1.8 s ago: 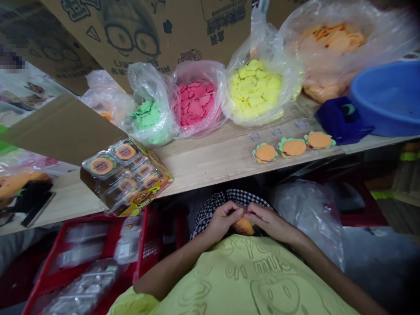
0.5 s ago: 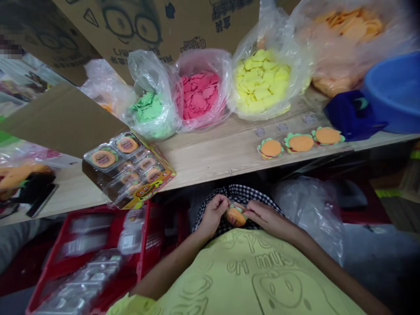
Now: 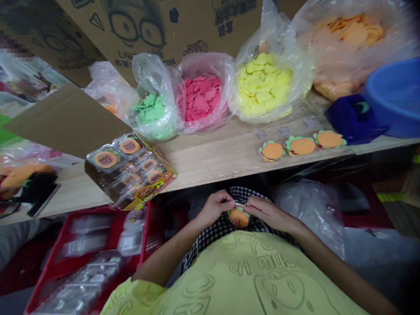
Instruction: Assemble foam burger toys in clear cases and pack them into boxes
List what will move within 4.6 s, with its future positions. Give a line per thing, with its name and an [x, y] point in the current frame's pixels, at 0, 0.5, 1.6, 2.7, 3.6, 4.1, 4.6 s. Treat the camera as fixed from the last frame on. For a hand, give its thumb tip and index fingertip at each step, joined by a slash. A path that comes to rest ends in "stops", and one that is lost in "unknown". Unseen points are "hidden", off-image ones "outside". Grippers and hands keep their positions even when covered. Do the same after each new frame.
foam burger in clear case: [239, 217] [236, 197] [241, 173] [233, 161] [224, 153] [211, 146] [188, 155]
left hand: [236, 202]/[233, 205] [237, 194]/[240, 185] [242, 170]/[238, 165] [236, 160]/[231, 154] [225, 149]/[223, 147] [207, 144]/[208, 140] [173, 155]/[179, 149]
right hand: [247, 207]/[254, 214] [244, 173]/[246, 184] [256, 162]/[257, 171] [381, 119]/[378, 123] unknown

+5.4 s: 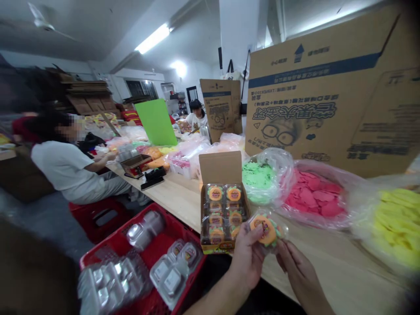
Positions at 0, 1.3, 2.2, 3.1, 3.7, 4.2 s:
foam burger in clear case: [266, 230] [240, 205] stops
cardboard display box: [223, 216] [227, 215] [228, 216] [228, 217] [230, 216] [232, 217]
left hand: [262, 229]/[260, 222] [210, 240]/[206, 219] [209, 244]/[211, 227] [209, 243]/[211, 228] [213, 243]/[217, 242] [211, 246]/[217, 237]
right hand: [278, 245]/[276, 255] [254, 241]/[251, 234] [254, 242]/[251, 235] [255, 242]/[250, 235] [260, 238]/[254, 230] [266, 250]/[260, 234]

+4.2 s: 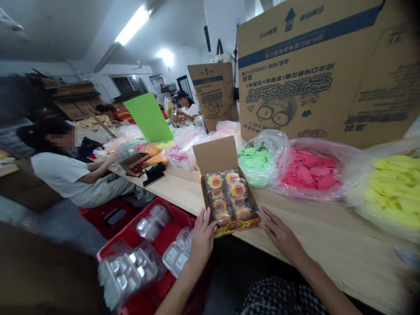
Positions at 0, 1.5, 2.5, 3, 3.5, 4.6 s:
foam burger in clear case: hidden outside outside outside outside [401, 286]
left hand: [212, 229]/[217, 221] [411, 292]/outside outside/[399, 261] outside outside [366, 271]/[367, 273]
right hand: [264, 227]/[257, 213] outside outside outside outside outside

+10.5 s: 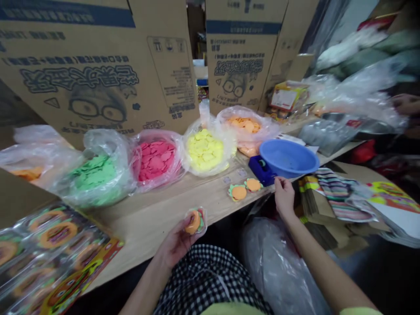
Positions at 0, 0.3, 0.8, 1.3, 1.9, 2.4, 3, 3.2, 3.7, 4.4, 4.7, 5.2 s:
foam burger in clear case: [194, 221] [193, 218] [191, 219] [186, 205] [184, 199] [172, 203] [153, 218] [97, 237] [4, 275] outside stops
foam burger in clear case: [238, 192] [238, 192] [238, 192] [238, 192] [238, 192] [238, 192] [238, 192] [238, 192] [238, 192] [238, 192] [238, 192] [231, 199]
left hand: [192, 220]/[196, 214] [193, 218]/[196, 212] [188, 219]/[192, 212] [182, 206]/[184, 198] [178, 201]/[181, 197] [161, 206]/[164, 200] [119, 242]/[128, 224] [43, 275]/[38, 250] outside [71, 249]/[60, 238] [206, 187]/[206, 188] [214, 189]/[213, 191]
right hand: [275, 180]/[273, 179] [272, 171]/[273, 173] [274, 170]/[275, 174] [271, 182]/[275, 188] [194, 208]/[200, 198] [197, 209]/[201, 206] [151, 237]/[154, 238] [138, 245]/[142, 251] [137, 253]/[145, 253] [214, 213]/[220, 203] [252, 206]/[253, 207] [240, 202]/[240, 207]

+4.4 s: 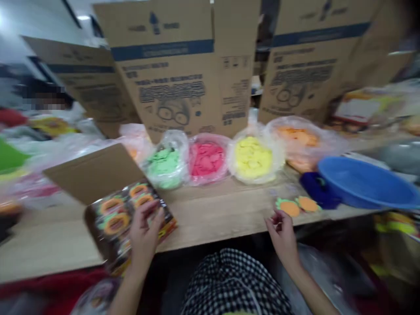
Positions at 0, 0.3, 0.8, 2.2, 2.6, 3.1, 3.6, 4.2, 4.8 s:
foam burger in clear case: [289, 208] [289, 208] [284, 212] [251, 213] stops
left hand: [166, 212]/[159, 202] [259, 192]/[257, 194] [265, 197]/[263, 198] [237, 207]/[232, 204] [237, 207]/[233, 204] [237, 208]/[233, 204] [246, 220]/[241, 200] [250, 227]/[256, 214] [251, 213]/[252, 212]
right hand: [270, 220]/[276, 212] [315, 227]/[313, 228] [298, 218]/[296, 224] [261, 211]/[261, 210] [256, 208]/[255, 207] [250, 220]/[255, 203] [249, 218]/[254, 208] [259, 223]/[259, 208] [261, 207]/[260, 214]

